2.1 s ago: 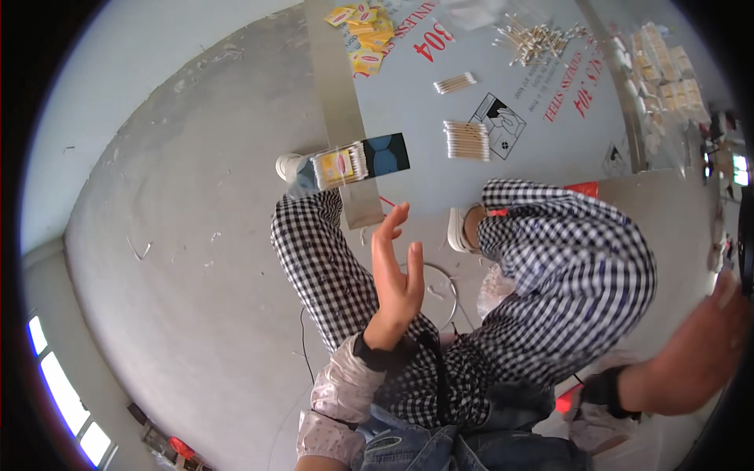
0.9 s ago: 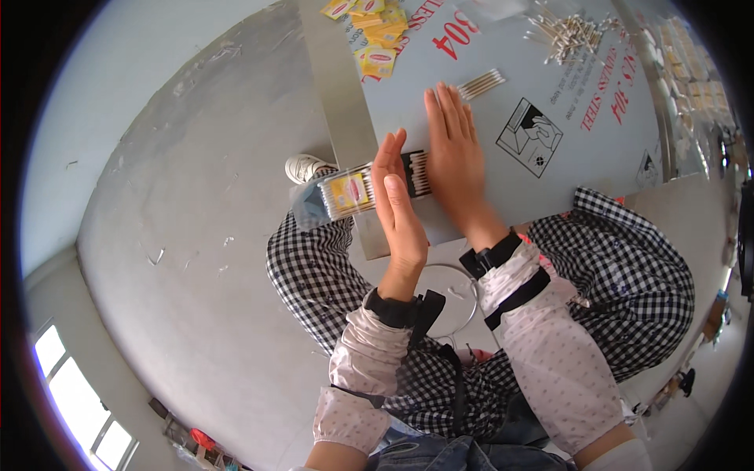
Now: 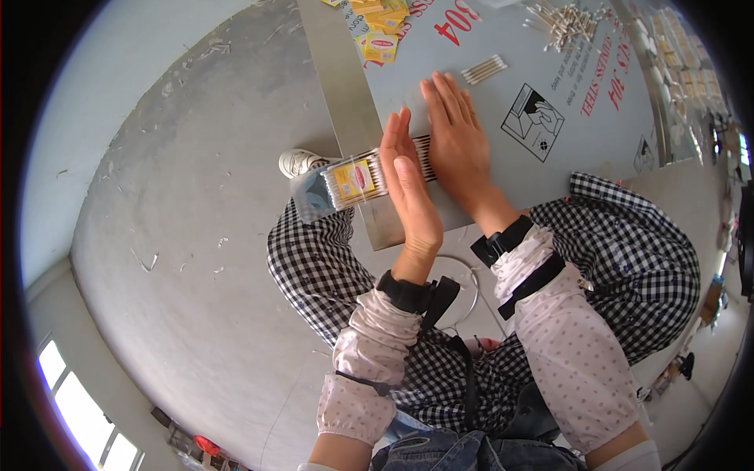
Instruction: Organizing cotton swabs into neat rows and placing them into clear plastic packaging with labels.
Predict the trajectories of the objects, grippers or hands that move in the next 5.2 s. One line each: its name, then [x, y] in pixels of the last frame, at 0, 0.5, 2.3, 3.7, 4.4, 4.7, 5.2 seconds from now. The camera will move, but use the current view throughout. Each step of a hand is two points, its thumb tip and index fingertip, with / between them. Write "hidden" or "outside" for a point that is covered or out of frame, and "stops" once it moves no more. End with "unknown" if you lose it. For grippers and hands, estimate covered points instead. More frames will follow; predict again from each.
bunch of aligned cotton swabs: [484, 69] [484, 69] [484, 69] [479, 113] [459, 135] [483, 139] [471, 131]
handful of loose cotton swabs: hidden hidden hidden [528, 29] [507, 98] [497, 119] [488, 112]
left hand: [393, 153]/[395, 113] [333, 150]/[319, 127] [344, 143]/[345, 167] [454, 148]/[459, 124] [445, 166]/[446, 159] [449, 152]/[450, 120] [447, 149]/[446, 132]
right hand: [437, 117]/[431, 83] [444, 121]/[433, 84] [370, 144]/[350, 108] [528, 36]/[525, 31] [465, 143]/[455, 126] [505, 133]/[489, 99] [505, 102]/[499, 95]

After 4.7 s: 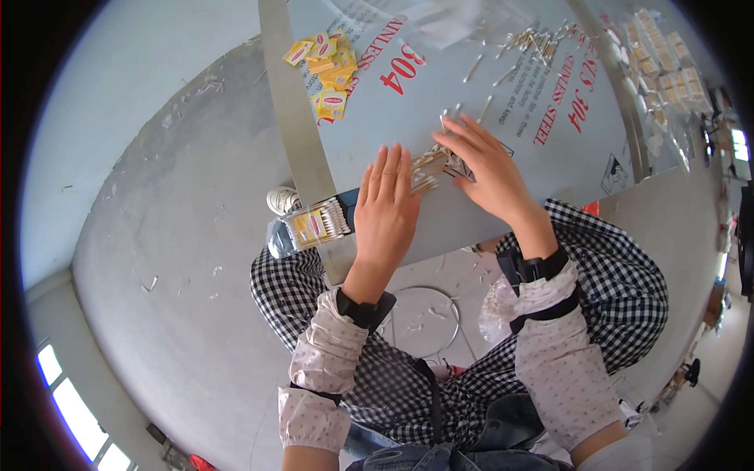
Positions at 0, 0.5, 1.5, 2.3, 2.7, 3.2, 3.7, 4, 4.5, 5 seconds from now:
bunch of aligned cotton swabs: [421, 181] [413, 173] [423, 193] [421, 191] [414, 169] [423, 171] [423, 160] [428, 165] [418, 172] [413, 173]
handful of loose cotton swabs: [445, 157] [441, 150] [467, 98] stops
left hand: [407, 189]/[405, 161] [405, 186]/[403, 171] [407, 208]/[411, 190] [455, 229]/[414, 177] [443, 188]/[396, 140] [450, 196]/[410, 143] [453, 179]/[408, 128] [451, 182]/[408, 132] [355, 181]/[337, 152] [369, 167]/[356, 137]
right hand: [462, 166]/[442, 136] [463, 136]/[455, 130] [456, 138]/[455, 134] [469, 180]/[464, 176] [468, 183]/[464, 178] [469, 182]/[466, 174] [470, 182]/[469, 174] [466, 170]/[465, 161] [458, 145]/[448, 126] [457, 140]/[437, 122]

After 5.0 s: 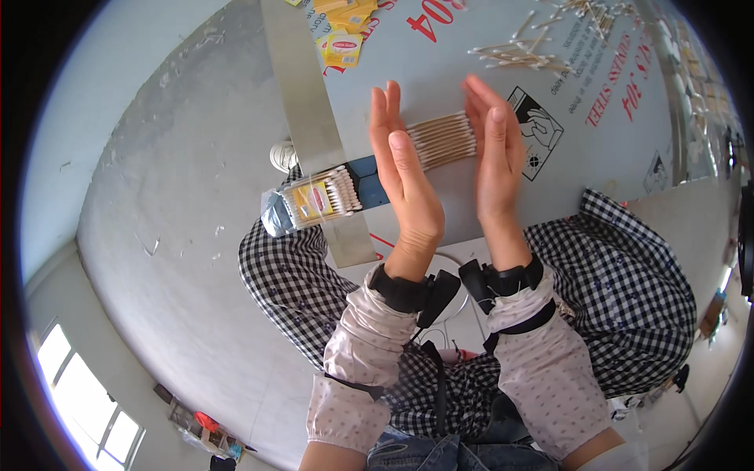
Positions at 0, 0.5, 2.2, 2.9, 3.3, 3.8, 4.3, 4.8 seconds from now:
left hand: [387, 129]/[371, 89] [423, 154]/[381, 104] [460, 155]/[421, 106] [455, 176]/[422, 122] [457, 195]/[430, 134] [453, 203]/[426, 134] [438, 202]/[419, 132] [436, 186]/[391, 119]
right hand: [503, 106]/[475, 79] [497, 121]/[490, 96] [728, 245]/[729, 243] [610, 212]/[610, 205] [559, 83]/[559, 63] [563, 78]/[562, 64] [583, 85]/[583, 74] [471, 138]/[468, 124]

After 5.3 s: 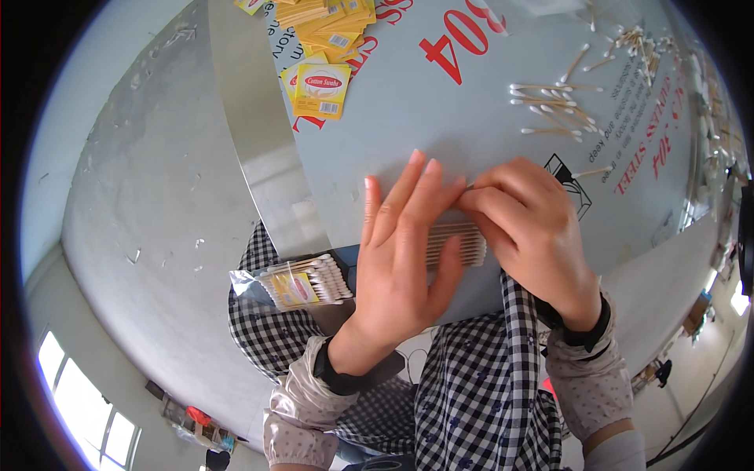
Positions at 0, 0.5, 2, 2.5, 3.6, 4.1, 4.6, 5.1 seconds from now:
bunch of aligned cotton swabs: [448, 245] [458, 239] [443, 223] [441, 218] [454, 215] stops
left hand: [441, 237]/[434, 170] [465, 265]/[443, 192] [389, 293]/[344, 170] [427, 291]/[369, 162] [493, 268]/[423, 189] [493, 268]/[423, 190] [493, 267]/[423, 188] [494, 262]/[427, 190]
right hand: [484, 213]/[477, 199] [488, 197]/[483, 190] [460, 268]/[498, 143] [539, 254]/[491, 126] [513, 234]/[498, 235] [513, 228]/[496, 227] [511, 229]/[493, 217] [511, 223]/[492, 213]

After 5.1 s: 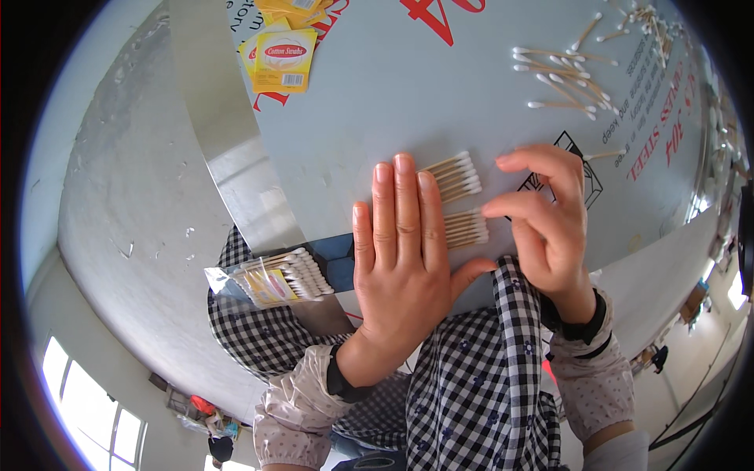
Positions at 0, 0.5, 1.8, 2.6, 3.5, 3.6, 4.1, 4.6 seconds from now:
pair of cotton swabs: hidden hidden [442, 168] [460, 130] stops
right hand: [515, 211]/[493, 199] [516, 199]/[490, 188] [512, 190]/[476, 164] [542, 209]/[521, 179] [521, 236]/[504, 234] [520, 241]/[505, 241] [516, 241]/[500, 233] [515, 232]/[493, 219]

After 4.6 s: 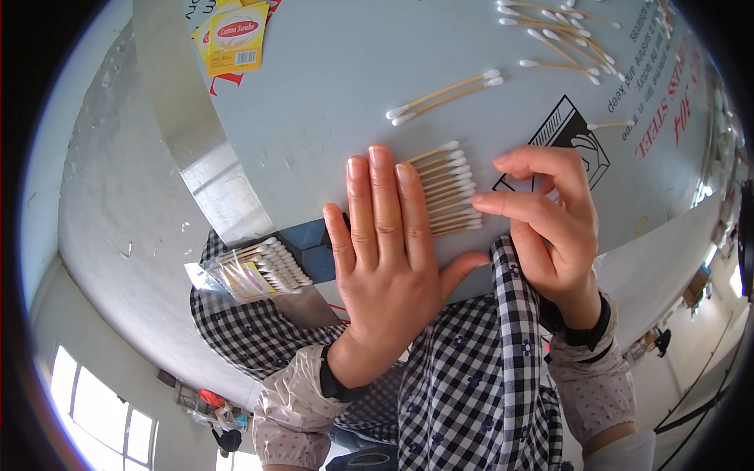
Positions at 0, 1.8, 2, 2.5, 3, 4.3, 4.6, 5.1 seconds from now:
bunch of aligned cotton swabs: [441, 193] [440, 199] [440, 199] [424, 205] [427, 197] [439, 199] stops
single cotton swab: hidden hidden hidden hidden hidden [444, 191] [468, 197] hidden
right hand: [513, 213]/[487, 199] [507, 186]/[477, 159] [509, 183]/[479, 161] [517, 166]/[496, 138] [477, 162]/[482, 139] [490, 187]/[487, 175] [523, 190]/[527, 172] [621, 296]/[626, 283]

